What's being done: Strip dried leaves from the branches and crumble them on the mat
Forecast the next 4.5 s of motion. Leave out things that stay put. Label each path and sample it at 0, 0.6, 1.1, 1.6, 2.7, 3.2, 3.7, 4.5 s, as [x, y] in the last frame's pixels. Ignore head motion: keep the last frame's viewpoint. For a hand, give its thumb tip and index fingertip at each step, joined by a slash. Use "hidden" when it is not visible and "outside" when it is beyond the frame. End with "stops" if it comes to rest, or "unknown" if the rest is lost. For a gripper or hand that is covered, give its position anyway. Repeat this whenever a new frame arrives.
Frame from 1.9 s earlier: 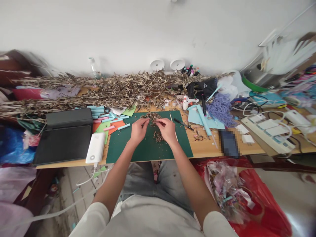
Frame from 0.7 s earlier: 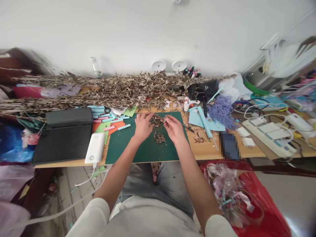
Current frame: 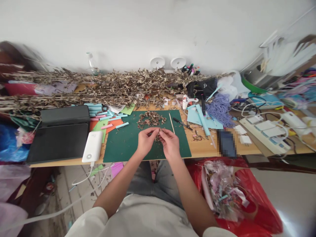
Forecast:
small dried leaf sprig: [159, 130] [146, 127] [149, 123] [154, 127] [157, 132] [154, 132] [156, 134] [158, 131]
left hand: [159, 130]/[160, 129] [147, 128]/[145, 126] [151, 123]/[148, 122] [155, 127]/[156, 126] [156, 134]/[156, 131] [154, 133]/[152, 130] [157, 136]/[155, 133] [159, 134]/[158, 130]
right hand: [161, 131]/[162, 130] [163, 123]/[162, 114] [165, 121]/[164, 119] [156, 131]/[154, 129] [157, 133]/[158, 132] [157, 135]/[156, 130] [158, 135]/[155, 135] [161, 134]/[158, 130]

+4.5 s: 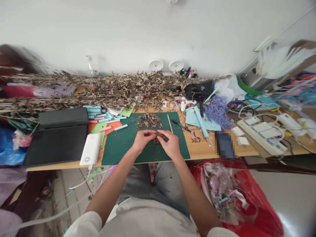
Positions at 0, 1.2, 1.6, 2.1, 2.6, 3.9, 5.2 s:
small dried leaf sprig: [157, 133] [152, 131] [149, 128] [154, 131] [156, 135] [159, 133] [159, 132]
left hand: [158, 135]/[157, 132] [153, 132]/[153, 131] [150, 131]/[149, 129] [155, 132]/[154, 130] [158, 136]/[156, 133] [159, 134]/[158, 132] [159, 133]/[159, 131]
right hand: [159, 135]/[157, 131] [167, 145]/[164, 138] [164, 190]/[159, 179] [165, 179]/[163, 171] [158, 136]/[156, 133] [160, 133]/[158, 133] [161, 133]/[158, 133]

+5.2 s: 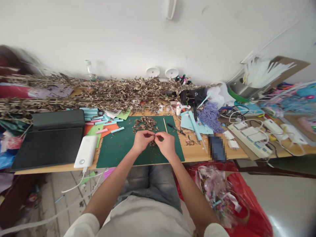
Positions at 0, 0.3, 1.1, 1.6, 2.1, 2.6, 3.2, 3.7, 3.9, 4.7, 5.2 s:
small dried leaf sprig: hidden hidden hidden hidden hidden hidden [152, 124] [150, 127] [151, 129] stops
left hand: [155, 137]/[155, 135] [154, 134]/[153, 133] [153, 136]/[153, 133] [142, 131]/[143, 127] [140, 130]/[142, 125] [138, 124]/[140, 120] [151, 126]/[151, 122] [150, 130]/[149, 126] [151, 130]/[150, 129] stops
right hand: [157, 136]/[154, 136] [159, 137]/[155, 136] [157, 136]/[153, 135] [161, 132]/[159, 132] [153, 129]/[151, 125] [156, 127]/[153, 125] [152, 128]/[151, 124] [152, 129]/[148, 127] [152, 130]/[150, 125] [154, 132]/[153, 129] [152, 133]/[151, 131]

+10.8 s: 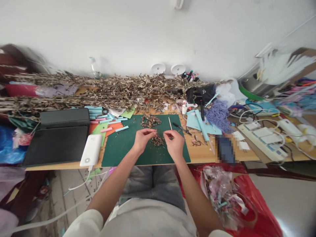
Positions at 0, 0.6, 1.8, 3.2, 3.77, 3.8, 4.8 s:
left hand: [157, 133]/[156, 132] [158, 135]/[158, 132] [160, 134]/[159, 132] [151, 136]/[155, 136] [145, 129]/[146, 125] [145, 129]/[146, 124] [149, 123]/[150, 117]
right hand: [166, 134]/[163, 134] [160, 135]/[157, 134] [161, 134]/[160, 132] [168, 136]/[165, 136] [167, 134]/[165, 136] [166, 133]/[164, 134] [157, 121]/[156, 120]

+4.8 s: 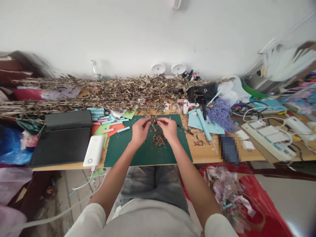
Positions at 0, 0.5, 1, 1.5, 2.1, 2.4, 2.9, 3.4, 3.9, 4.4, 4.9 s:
small dried leaf sprig: [154, 120] [155, 129] [157, 135] [157, 137] [157, 137] [155, 137] [158, 139] [160, 134] [161, 137] [164, 136] [164, 136]
left hand: [150, 123]/[151, 118] [155, 132]/[156, 127] [156, 136]/[157, 134] [156, 138]/[156, 137] [158, 138]/[156, 137] [155, 138]/[153, 136] [159, 139]/[158, 138] [158, 135]/[157, 132] [160, 138]/[161, 137] [163, 137]/[164, 136] [158, 133]/[158, 132]
right hand: [158, 121]/[156, 120] [155, 129]/[156, 129] [156, 138]/[157, 133] [159, 139]/[157, 137] [158, 141]/[158, 138] [157, 142]/[156, 137] [160, 139]/[157, 139] [166, 138]/[162, 137] [162, 138]/[159, 138] [164, 137]/[163, 138] [172, 137]/[169, 136]

